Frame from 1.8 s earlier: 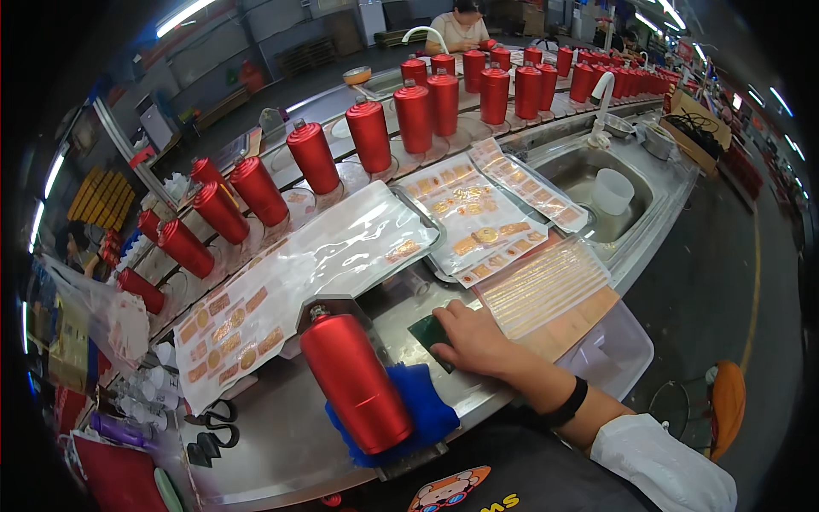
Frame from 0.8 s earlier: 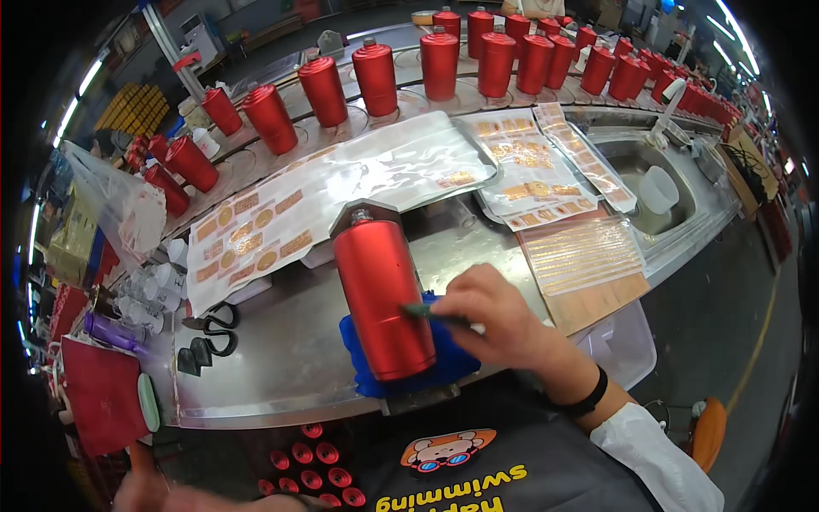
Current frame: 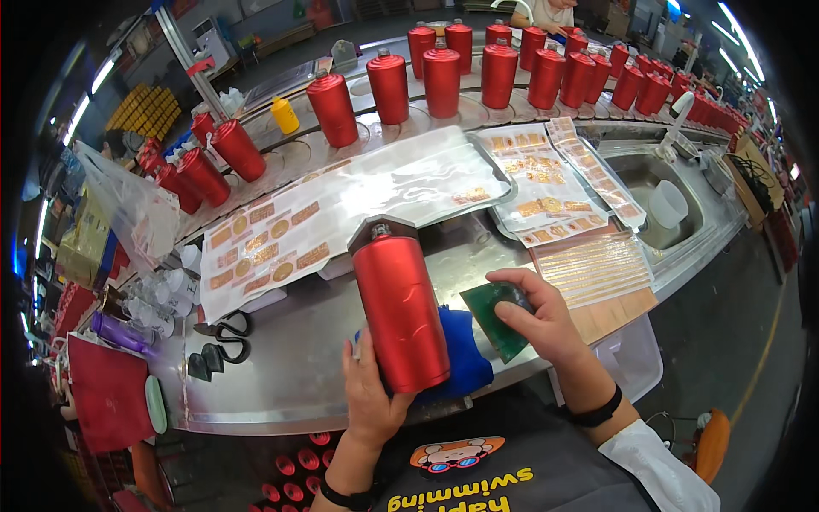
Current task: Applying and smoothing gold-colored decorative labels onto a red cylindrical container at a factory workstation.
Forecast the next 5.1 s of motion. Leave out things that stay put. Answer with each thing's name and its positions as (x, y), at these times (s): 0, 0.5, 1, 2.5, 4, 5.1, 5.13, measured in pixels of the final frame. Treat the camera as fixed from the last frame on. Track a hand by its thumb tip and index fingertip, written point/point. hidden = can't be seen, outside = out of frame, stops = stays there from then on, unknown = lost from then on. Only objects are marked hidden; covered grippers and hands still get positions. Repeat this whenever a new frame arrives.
red cylindrical bottle: (401, 312) (397, 315) (388, 325) (388, 332) (391, 325) (416, 329) (416, 329)
green scraper: (498, 317) (540, 240) hidden hidden hidden hidden hidden
left hand: (426, 382)/(368, 330) (421, 384)/(374, 332) (400, 390)/(354, 343) (415, 399)/(368, 343) (412, 393)/(360, 342) (449, 200)/(441, 197) (444, 199)/(437, 198)
right hand: (499, 307)/(489, 275) (543, 231)/(527, 203) (619, 192)/(608, 191) (566, 172)/(572, 166) (558, 148)/(555, 144) (487, 240)/(488, 225) (488, 238)/(489, 225)

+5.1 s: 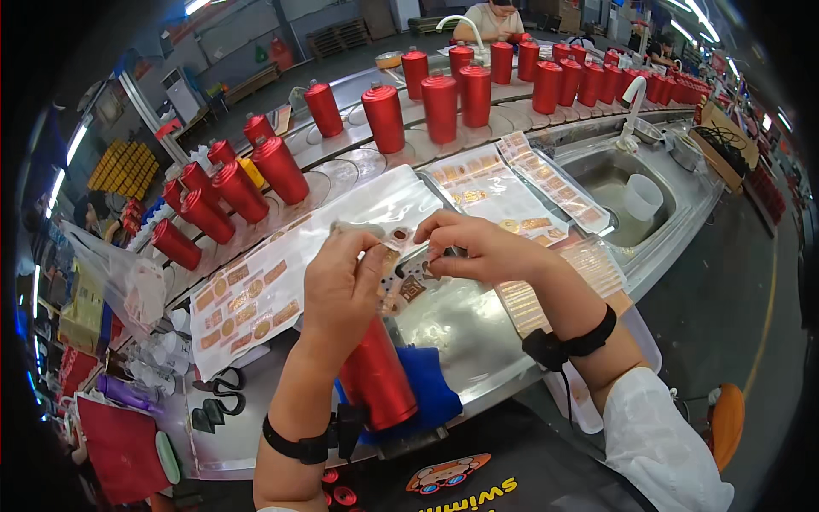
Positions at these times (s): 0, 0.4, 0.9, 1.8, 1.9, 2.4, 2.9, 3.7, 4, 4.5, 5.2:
red cylindrical bottle: (376, 374) (376, 374) (376, 374) (364, 360) stops
gold character decal: (394, 256) (366, 289) (360, 337) (360, 333) (357, 350) (355, 337) stops
gold character decal: (412, 285) (447, 291) (476, 296) (439, 300) (430, 300) stops
left hand: (381, 252)/(376, 251) (354, 276)/(357, 278) (342, 323)/(349, 320) (417, 421)/(335, 362) (414, 422)/(336, 362) (370, 354)/(322, 320) (354, 355)/(321, 320) (356, 355)/(316, 316) (360, 348)/(320, 314) (337, 310)/(333, 295) (332, 311)/(329, 294)
right hand: (433, 278)/(435, 264) (493, 234)/(502, 223) (475, 215)/(479, 209) (373, 328)/(384, 312) (351, 328)/(364, 311) (343, 321)/(353, 307) (368, 326)/(367, 286) (373, 346)/(376, 287) stops

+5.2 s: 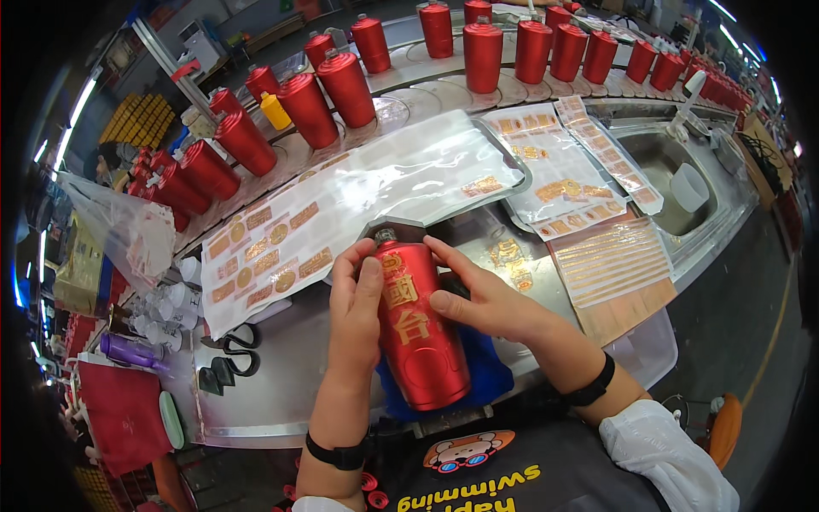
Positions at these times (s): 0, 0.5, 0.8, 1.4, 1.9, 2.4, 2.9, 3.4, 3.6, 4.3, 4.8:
left hand: (377, 265)/(371, 244) (417, 315)/(355, 262) (417, 324)/(353, 264) (392, 319)/(351, 265) (385, 273)/(372, 248) (387, 259)/(377, 241) (393, 277)/(372, 245) (399, 285)/(368, 245) (383, 289)/(364, 247) (379, 257)/(374, 241) (379, 281)/(367, 249)
right hand: (428, 304)/(430, 242) (426, 324)/(432, 241) (429, 319)/(431, 242) (430, 308)/(428, 246) (413, 294)/(422, 232) (413, 292)/(421, 235) (411, 295)/(421, 235) (412, 294)/(420, 232) (414, 288)/(421, 237) stops

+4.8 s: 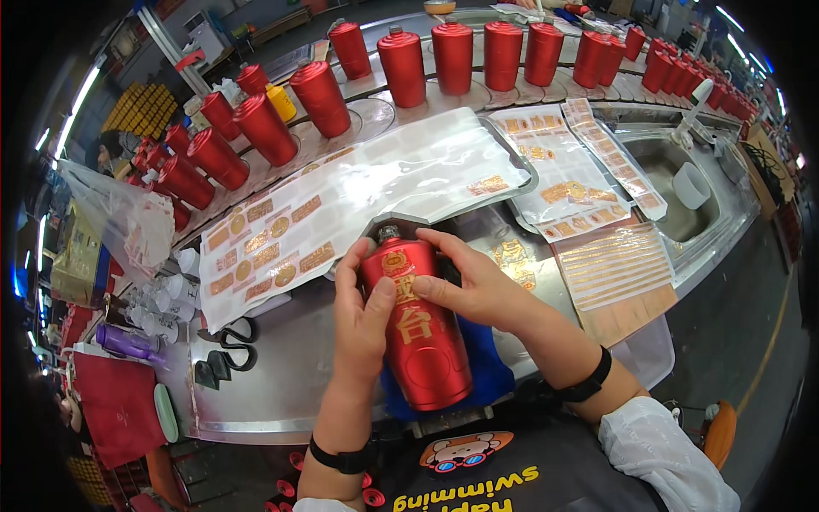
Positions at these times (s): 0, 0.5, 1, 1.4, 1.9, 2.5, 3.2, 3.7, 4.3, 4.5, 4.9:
green scraper: hidden hidden hidden hidden hidden hidden (461, 293) (468, 298) (478, 304) stops
left hand: (383, 278)/(371, 245) (384, 288)/(366, 249) (411, 318)/(358, 260) (386, 315)/(357, 261) (373, 308)/(358, 260) (394, 267)/(376, 240) (419, 317)/(357, 266) (420, 322)/(358, 264) (432, 343)/(412, 294) (445, 349)/(420, 297) (435, 340)/(408, 291)
right hand: (414, 286)/(422, 232) (431, 276)/(430, 240) (435, 308)/(432, 253) (431, 298)/(425, 252) (429, 285)/(420, 254) (431, 287)/(425, 254) (431, 311)/(437, 246) (442, 302)/(443, 242) (469, 293)/(463, 274) stops

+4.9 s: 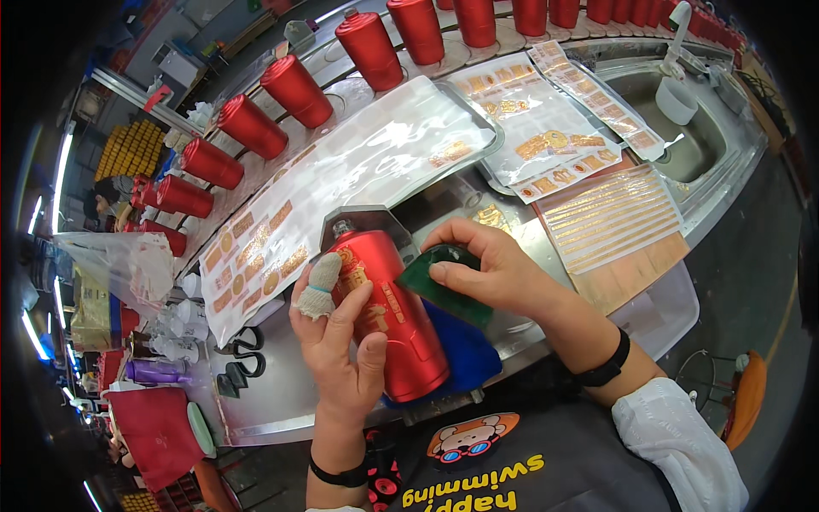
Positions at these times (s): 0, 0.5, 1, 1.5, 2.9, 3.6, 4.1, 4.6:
green scraper: (444, 284) (428, 255) (421, 248) (439, 261) (437, 304) stops
left hand: (391, 334)/(366, 284) (365, 316)/(350, 287) (362, 301)/(342, 277) (380, 287)/(346, 255) (348, 317)/(325, 278) (343, 270)/(333, 246) (352, 266)/(339, 243) (341, 255)/(342, 235)
right hand: (434, 277)/(425, 256) (416, 257)/(399, 236) (409, 253)/(386, 239) (424, 268)/(406, 249) (444, 327)/(393, 310) (452, 320)/(396, 310) stops

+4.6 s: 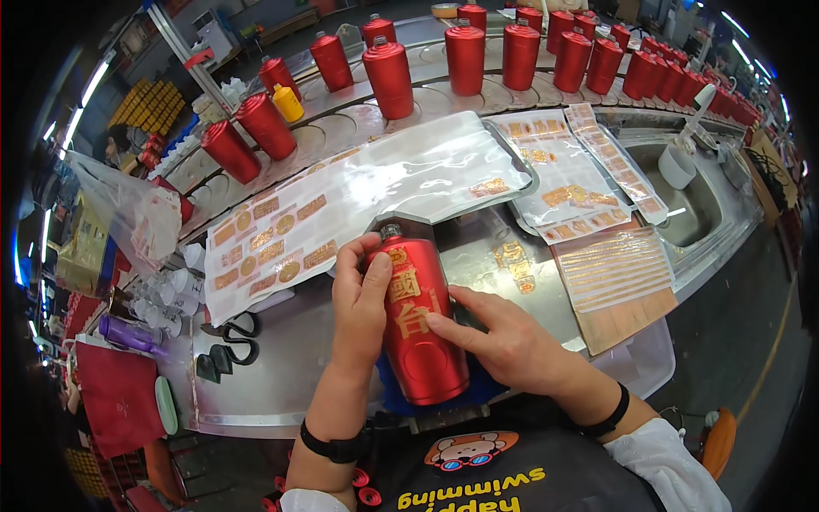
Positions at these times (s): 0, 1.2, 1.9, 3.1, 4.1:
green scraper: (466, 316) hidden (454, 220) (410, 297) (406, 392)
gold character decal: (406, 296) (411, 293) (401, 273) (404, 289) (404, 289)
left hand: (381, 256)/(380, 238) (395, 281)/(368, 245) (447, 340)/(419, 262) (452, 389)/(380, 335) (446, 390)/(382, 344)
right hand: (472, 339)/(430, 317) (478, 320)/(447, 294) (445, 209)/(440, 180) (436, 331)/(425, 322) (428, 362)/(422, 347)

